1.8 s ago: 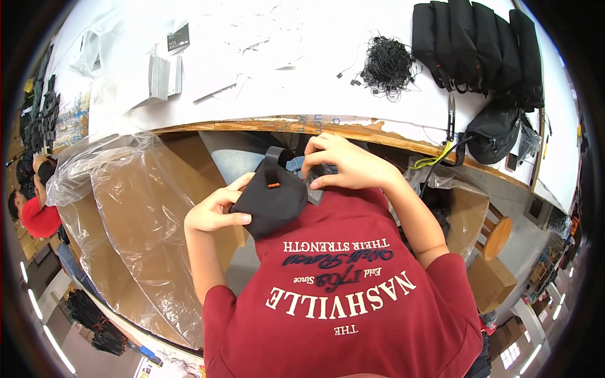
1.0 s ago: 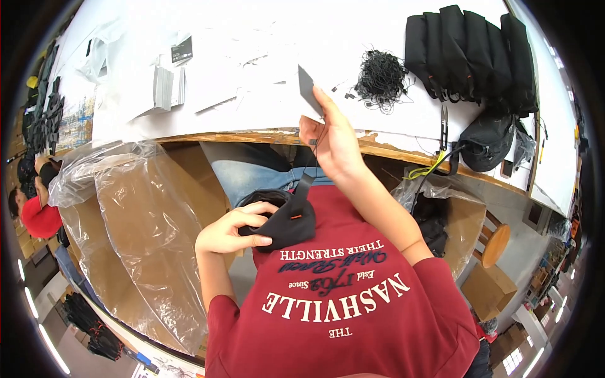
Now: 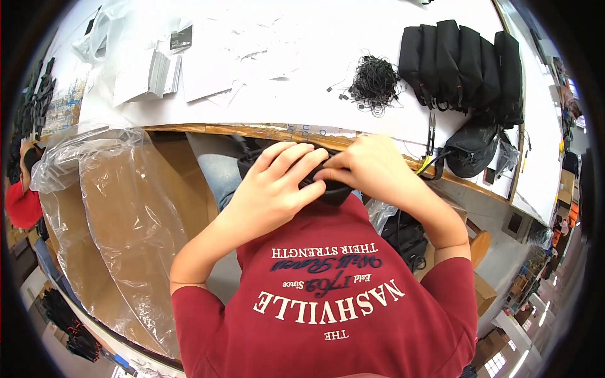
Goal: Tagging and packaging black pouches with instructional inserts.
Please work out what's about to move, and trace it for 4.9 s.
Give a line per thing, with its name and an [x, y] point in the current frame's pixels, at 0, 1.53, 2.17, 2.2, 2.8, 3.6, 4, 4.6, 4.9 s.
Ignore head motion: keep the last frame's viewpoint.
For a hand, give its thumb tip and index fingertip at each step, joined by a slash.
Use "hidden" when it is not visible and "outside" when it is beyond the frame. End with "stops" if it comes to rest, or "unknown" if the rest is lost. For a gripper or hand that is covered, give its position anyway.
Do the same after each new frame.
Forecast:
black zippered pouch: [317, 180] [295, 116] [278, 112] [281, 113] [314, 147] [302, 153] [277, 130] [294, 152] [278, 140]
left hand: [306, 192]/[313, 185] [281, 134]/[282, 108] [284, 124]/[281, 109] [288, 125]/[285, 109] [319, 148]/[323, 131] [294, 99]/[311, 104] [257, 75]/[274, 80] [291, 96]/[307, 95] [264, 90]/[279, 93]
right hand: [324, 177]/[333, 169] [333, 146]/[331, 129] [332, 141]/[330, 127] [338, 135]/[339, 119] [351, 102]/[352, 96] [331, 158]/[330, 150] [314, 190]/[310, 182] [321, 118]/[323, 111] [309, 184]/[312, 178]

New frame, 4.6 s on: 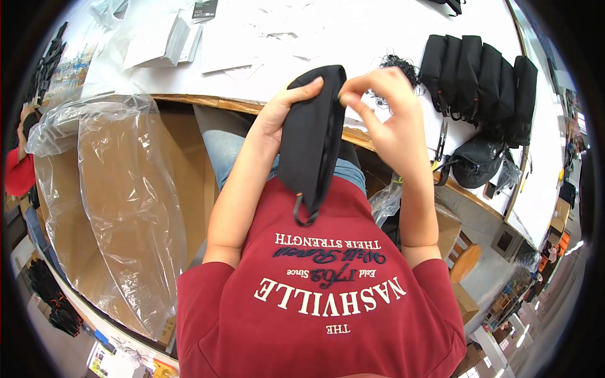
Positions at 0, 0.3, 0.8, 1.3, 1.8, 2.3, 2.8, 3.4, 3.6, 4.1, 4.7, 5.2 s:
black zippered pouch: [312, 137] [296, 123] [295, 119] [323, 151] [329, 178] [331, 173] [470, 108] [539, 105] stops
black tag string: hidden hidden hidden hidden hidden hidden hidden hidden hidden [409, 101] [427, 123] [413, 117]
left hand: [317, 80]/[332, 83] [286, 70]/[303, 76] [278, 63]/[297, 71] [295, 168]/[279, 84] [306, 155]/[309, 139] [290, 171]/[303, 148] [277, 149]/[291, 142] [292, 142]/[308, 151] [284, 122]/[294, 130] [226, 60]/[200, 46] [221, 66]/[211, 47] [212, 63]/[196, 45]
right hand: [348, 106]/[351, 100] [324, 172]/[327, 166] [327, 174]/[330, 162] [376, 151]/[350, 140] [368, 197]/[373, 145] [378, 165]/[372, 156] [512, 149]/[511, 136] [541, 133]/[547, 119] [464, 107]/[465, 99] [409, 106]/[417, 111] [437, 132]/[441, 133] [410, 121]/[417, 118]

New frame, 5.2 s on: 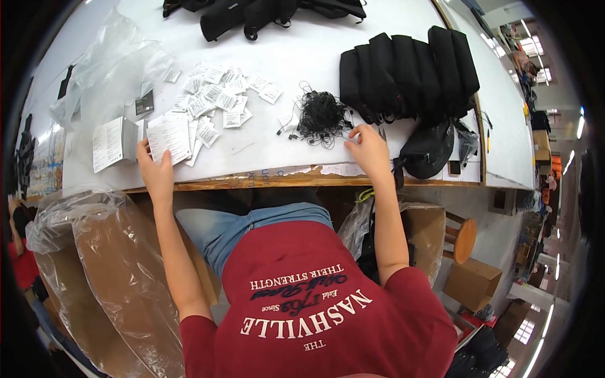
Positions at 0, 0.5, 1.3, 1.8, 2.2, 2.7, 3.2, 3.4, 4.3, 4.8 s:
folded black paper hang tag: [168, 139] [177, 181] [246, 191] [245, 194] [251, 196] [257, 217] [271, 177] [284, 169] [288, 164] [292, 162]
black tag string: [351, 138] [414, 100] [266, 181] [263, 182] [269, 178] [284, 214] [271, 159] [289, 138] [294, 148] [298, 136]
black zippered pouch: hidden hidden hidden hidden hidden hidden hidden hidden [276, 17] [227, 114]
left hand: [164, 151]/[146, 138] [174, 180]/[165, 169] [257, 190]/[251, 183] [252, 195]/[250, 181] [256, 200]/[254, 185] [261, 205]/[260, 200] [266, 156]/[266, 153] [280, 124]/[279, 122] [269, 6]/[259, 1] [245, 86]/[236, 68]
right hand: [349, 143]/[355, 137] [405, 97]/[412, 98] [271, 182]/[273, 175] [272, 186]/[273, 179] [273, 185]/[275, 178] [273, 205]/[273, 199] [279, 169]/[271, 177] [295, 157]/[290, 171] [302, 154]/[302, 168] [310, 141]/[309, 155]

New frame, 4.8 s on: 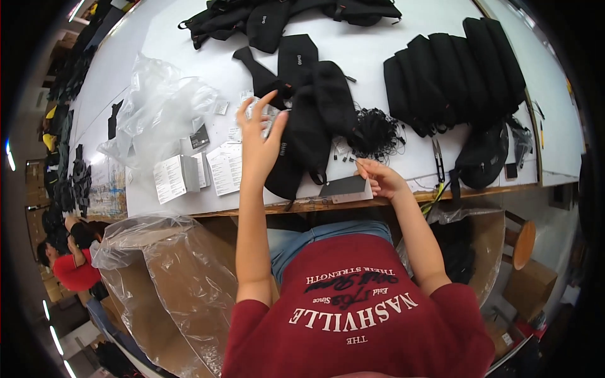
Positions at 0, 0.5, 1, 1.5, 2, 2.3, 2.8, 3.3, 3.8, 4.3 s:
folded black paper hang tag: [347, 189] [350, 190] [351, 190] [351, 190] [351, 191] [348, 192] [359, 193] stops
black zippered pouch: [310, 132] [314, 128] [324, 128] [324, 127] [323, 128] [316, 134] [304, 143] [318, 152] [305, 151] [316, 153]
black zippered pouch: [261, 76] [243, 102] stops
left hand: [292, 119]/[279, 100] [327, 164]/[305, 138] [335, 167]/[323, 154] [334, 165]/[322, 158] [333, 165]/[320, 156] [323, 161]/[308, 149] [323, 181]/[296, 166] [268, 169]/[288, 159] [278, 175]/[285, 164] [303, 209]/[296, 205]

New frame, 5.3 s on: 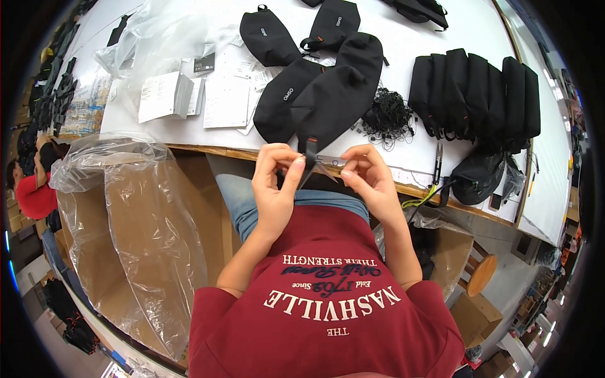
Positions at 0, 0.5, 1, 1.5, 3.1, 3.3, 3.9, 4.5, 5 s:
folded black paper hang tag: [323, 170] [331, 172] hidden hidden hidden [369, 246] [365, 251] [343, 237] [339, 238]
black tag string: [328, 161] [330, 169] [331, 179] [328, 176] hidden hidden hidden hidden hidden
black zippered pouch: [331, 106] [332, 114] [330, 119] [326, 122] [325, 197] [321, 202] [315, 206] [302, 209] [291, 205]
left hand: [300, 163]/[300, 160] [317, 175]/[318, 170] [319, 181]/[321, 179] [322, 184]/[322, 182] [287, 187]/[294, 183] [283, 197]/[291, 193] [294, 210]/[306, 200] [280, 234]/[282, 221] [280, 211]/[287, 198]
right hand: [342, 174]/[343, 164] [343, 177]/[345, 167] [340, 176]/[336, 170] [333, 174]/[335, 168] [335, 189]/[336, 183] [335, 196]/[344, 194] [326, 208]/[334, 207] [305, 188]/[312, 195] [338, 226]/[336, 218]

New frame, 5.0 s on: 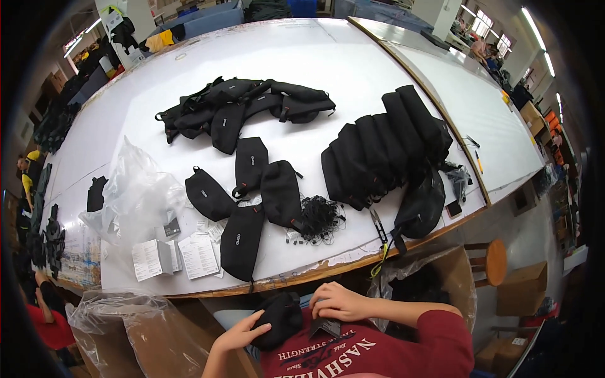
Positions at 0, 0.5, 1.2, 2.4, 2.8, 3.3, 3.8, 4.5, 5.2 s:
folded black paper hang tag: [325, 327] [339, 305] [314, 226] [322, 257] hidden hidden hidden hidden hidden
black zippered pouch: [279, 318] [273, 320] [284, 330] [308, 296] [306, 300] [304, 295] [275, 271] [246, 267] [252, 274]
small white sachet: hidden hidden hidden hidden hidden [197, 225] [267, 266] hidden hidden
left hand: [271, 326]/[274, 314] [265, 322]/[266, 315] [279, 339]/[270, 333] [298, 311]/[295, 303] [301, 306]/[299, 299] [203, 223]/[196, 221] [265, 277]/[243, 253] [250, 275]/[242, 261] [254, 272]/[255, 259]
right hand: [318, 319]/[316, 314] [338, 309]/[329, 296] [322, 227]/[314, 235] [326, 256]/[328, 260] [318, 305]/[320, 295] [325, 306]/[330, 294] [302, 284]/[303, 276] [293, 265]/[291, 257] [287, 291]/[284, 288]

